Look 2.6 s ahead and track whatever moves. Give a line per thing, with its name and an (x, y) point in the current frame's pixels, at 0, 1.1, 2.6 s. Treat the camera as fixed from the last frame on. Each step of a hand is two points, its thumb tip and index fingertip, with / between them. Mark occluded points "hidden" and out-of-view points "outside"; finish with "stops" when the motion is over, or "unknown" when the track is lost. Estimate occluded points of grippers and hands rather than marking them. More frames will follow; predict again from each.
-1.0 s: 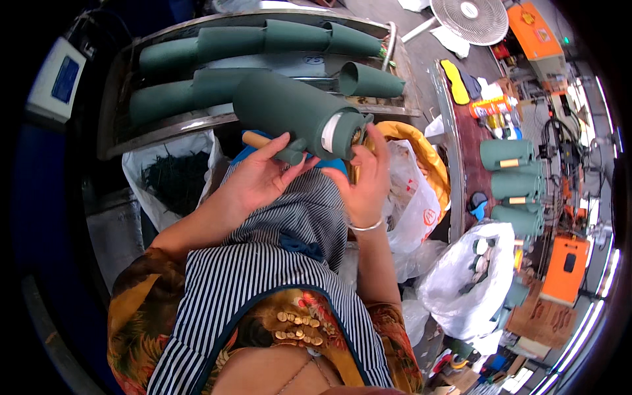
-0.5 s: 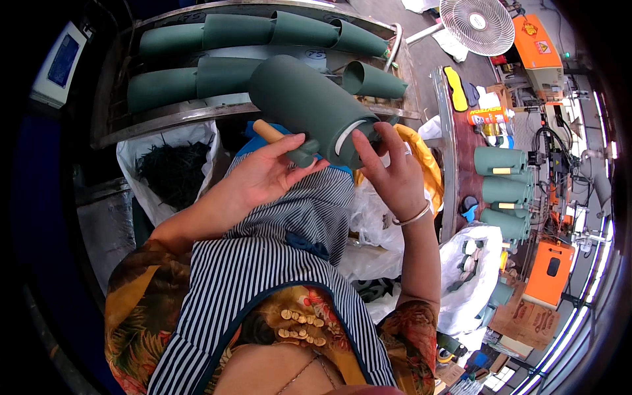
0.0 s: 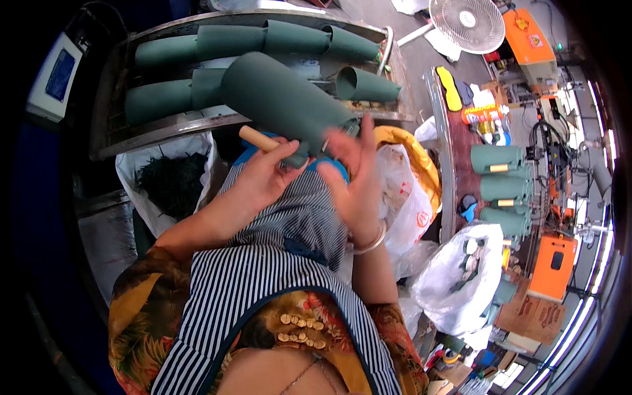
green jug with wooden handle: (286, 102) (490, 154) hidden
translucent plastic bag with red logo: (403, 197) (403, 197) (388, 202)
left hand: (292, 145)/(288, 144) (311, 142)/(318, 128) (344, 214)/(350, 198)
right hand: (318, 169)/(360, 125) (498, 176)/(495, 176) (393, 242)/(394, 241)

